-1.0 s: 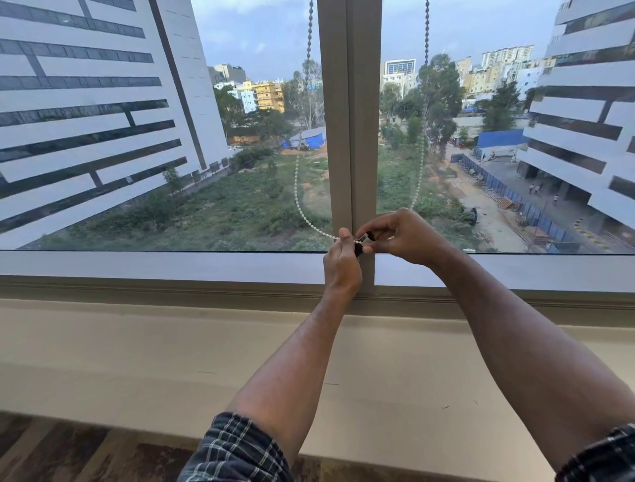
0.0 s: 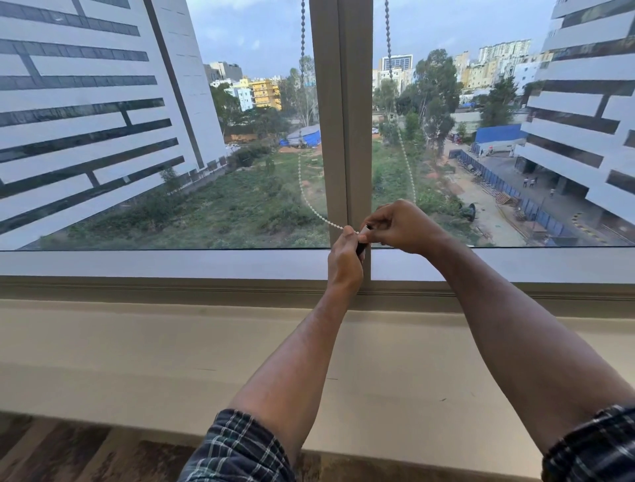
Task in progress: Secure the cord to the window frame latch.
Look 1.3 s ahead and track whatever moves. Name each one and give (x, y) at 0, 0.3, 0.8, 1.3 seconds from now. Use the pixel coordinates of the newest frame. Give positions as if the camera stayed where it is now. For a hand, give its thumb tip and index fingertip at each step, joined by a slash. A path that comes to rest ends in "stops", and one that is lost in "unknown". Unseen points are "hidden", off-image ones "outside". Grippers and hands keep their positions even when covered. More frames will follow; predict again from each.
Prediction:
white beaded blind cord with clip: (305, 201) (328, 196) (349, 192) (344, 191)
left hand: (348, 229)/(367, 246) (359, 268)/(367, 258) (364, 294)/(361, 284) (359, 294)/(357, 286)
right hand: (361, 239)/(370, 239) (360, 248)/(364, 240) (349, 279)/(361, 283) (349, 285)/(364, 288)

